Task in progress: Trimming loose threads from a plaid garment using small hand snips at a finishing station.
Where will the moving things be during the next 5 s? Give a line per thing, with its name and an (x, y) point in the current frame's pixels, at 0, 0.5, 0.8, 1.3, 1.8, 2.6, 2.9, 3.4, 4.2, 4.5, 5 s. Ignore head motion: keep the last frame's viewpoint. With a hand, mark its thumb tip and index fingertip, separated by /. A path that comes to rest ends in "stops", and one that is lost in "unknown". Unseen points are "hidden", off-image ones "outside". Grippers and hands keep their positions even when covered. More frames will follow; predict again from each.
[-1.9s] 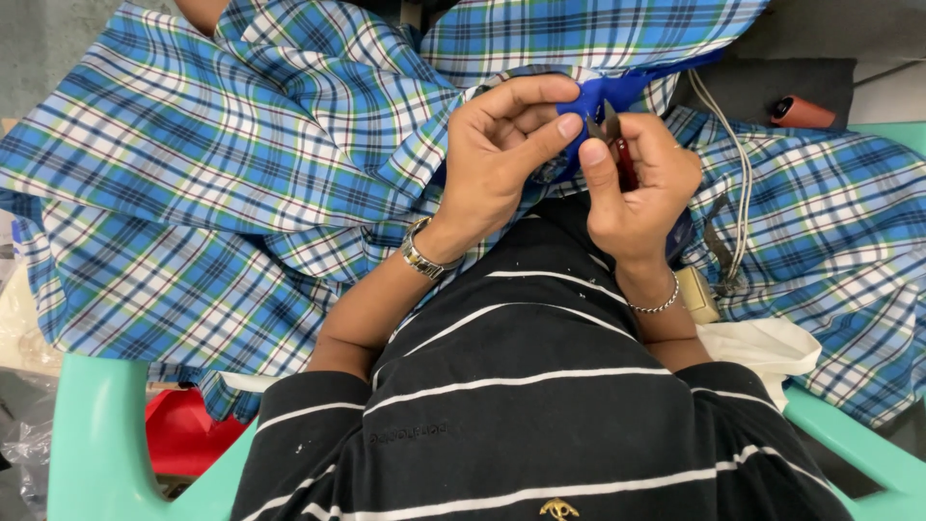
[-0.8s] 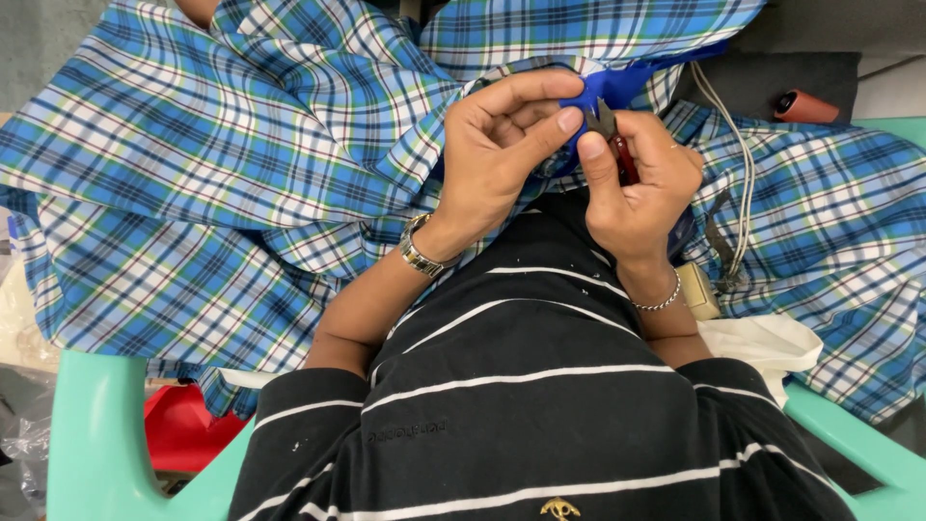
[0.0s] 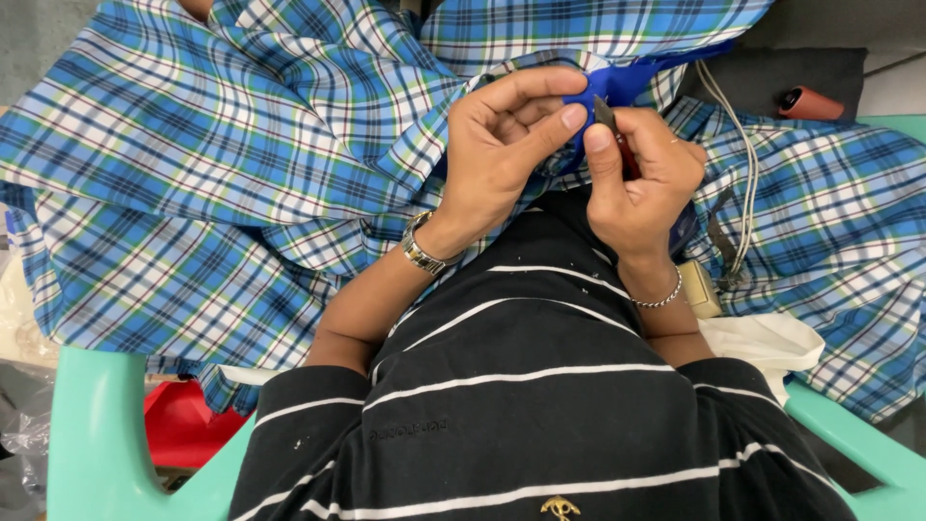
red-handled thread snips: (615, 137) (616, 139) (615, 138) (619, 138) (627, 138) (614, 143) (613, 141) (630, 134) (633, 135) (701, 122) (665, 135)
blue plaid garment with solid blue lining: (560, 41) (561, 41) (560, 40) (560, 40) (559, 41) (557, 40) (556, 42) (560, 39) (576, 57) (577, 48) (567, 56)
left hand: (580, 115)/(580, 81) (582, 117)/(583, 86) (582, 115)/(582, 86) (579, 114)/(580, 80) (579, 112)/(575, 83) (573, 111)/(567, 81) (573, 110)/(568, 81) (574, 104)/(573, 81) (579, 130)/(599, 54) (563, 107)/(560, 93) (500, 101)/(536, 146)
right hand: (593, 130)/(593, 131) (588, 134)/(592, 133) (590, 131)/(591, 131) (588, 133)/(596, 132) (599, 135)/(606, 136) (588, 136)/(589, 134) (591, 134)/(589, 135) (587, 124)/(610, 101) (607, 113)/(605, 141) (642, 110)/(709, 41) (609, 137)/(621, 134)

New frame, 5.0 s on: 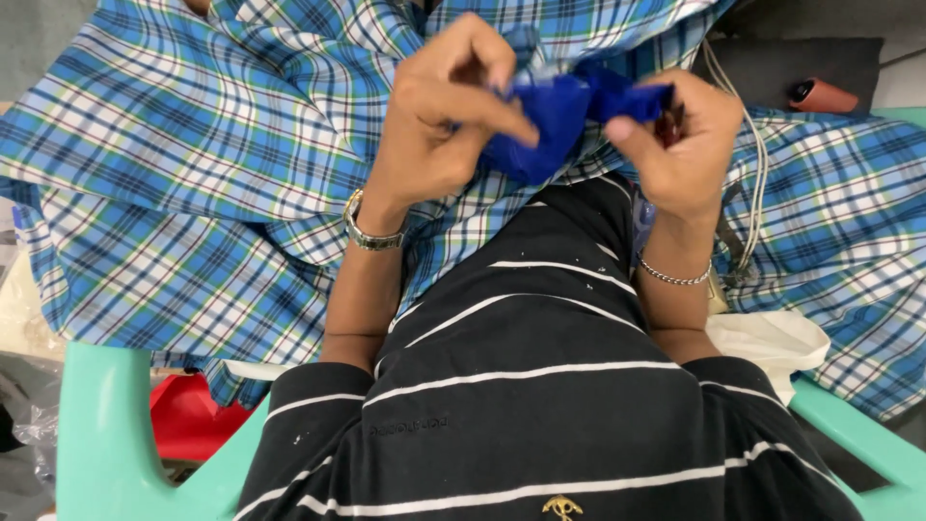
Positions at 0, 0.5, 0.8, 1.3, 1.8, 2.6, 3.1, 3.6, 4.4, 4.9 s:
red-handled thread snips: (668, 124) (525, 230) (533, 234) (634, 159) (640, 140) (628, 185) (622, 203) (669, 145) (833, 132) (916, 190)
blue plaid garment with solid blue lining: (567, 43) (571, 62) (571, 66) (573, 66) (574, 67) (576, 71) (580, 73) (586, 63) (641, 39) (614, 35)
left hand: (498, 91)/(534, 137) (548, 117)/(516, 127) (537, 127)/(532, 125) (549, 147)/(555, 149) (547, 139)/(553, 150) (562, 155)/(549, 154) (559, 156)/(548, 165) (564, 140)/(573, 138) (594, 122)/(609, 97) (576, 97)/(575, 68)
right hand: (611, 127)/(623, 124) (499, 226)/(491, 200) (495, 240)/(495, 202) (593, 129)/(593, 139) (606, 123)/(594, 150) (568, 161)/(570, 154) (566, 170)/(568, 164) (647, 160)/(639, 110) (794, 98)/(778, 129) (888, 190)/(858, 158)

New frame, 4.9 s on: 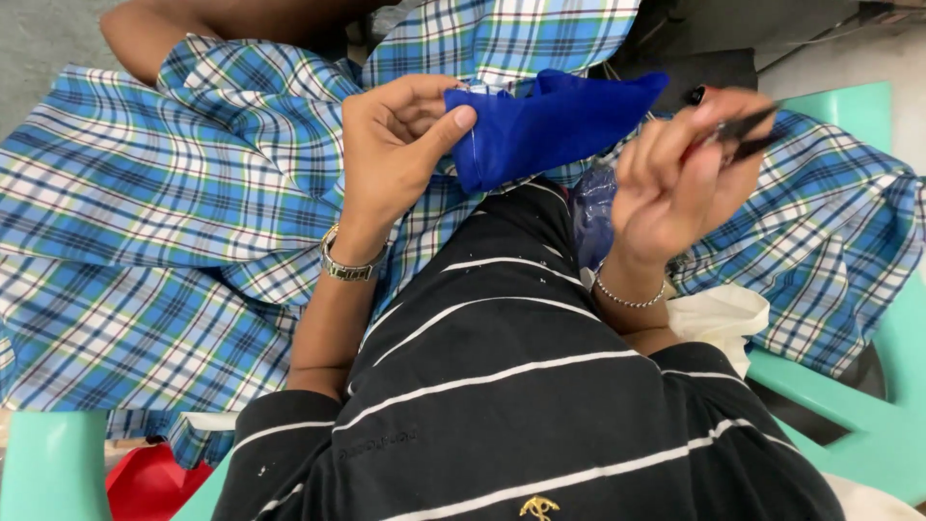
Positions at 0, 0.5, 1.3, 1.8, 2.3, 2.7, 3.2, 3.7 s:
red-handled thread snips: (731, 139) (529, 162) (530, 167) (534, 169) (532, 167) (532, 158) (565, 182) (546, 157)
blue plaid garment with solid blue lining: (492, 58) (463, 51) (464, 83) (467, 89) stops
left hand: (472, 110)/(469, 88) (426, 93)/(438, 92) (481, 142)/(485, 127) (491, 150)/(495, 142) (495, 158)/(499, 148) (500, 157)/(503, 144) (466, 126)/(486, 125) (480, 144)/(483, 122)
right hand: (710, 142)/(687, 123) (511, 175)/(479, 165) (513, 174)/(516, 147) (517, 169)/(523, 176) (518, 163)/(521, 171) (525, 161)/(525, 164) (530, 163)/(536, 151) (509, 135)/(518, 137)

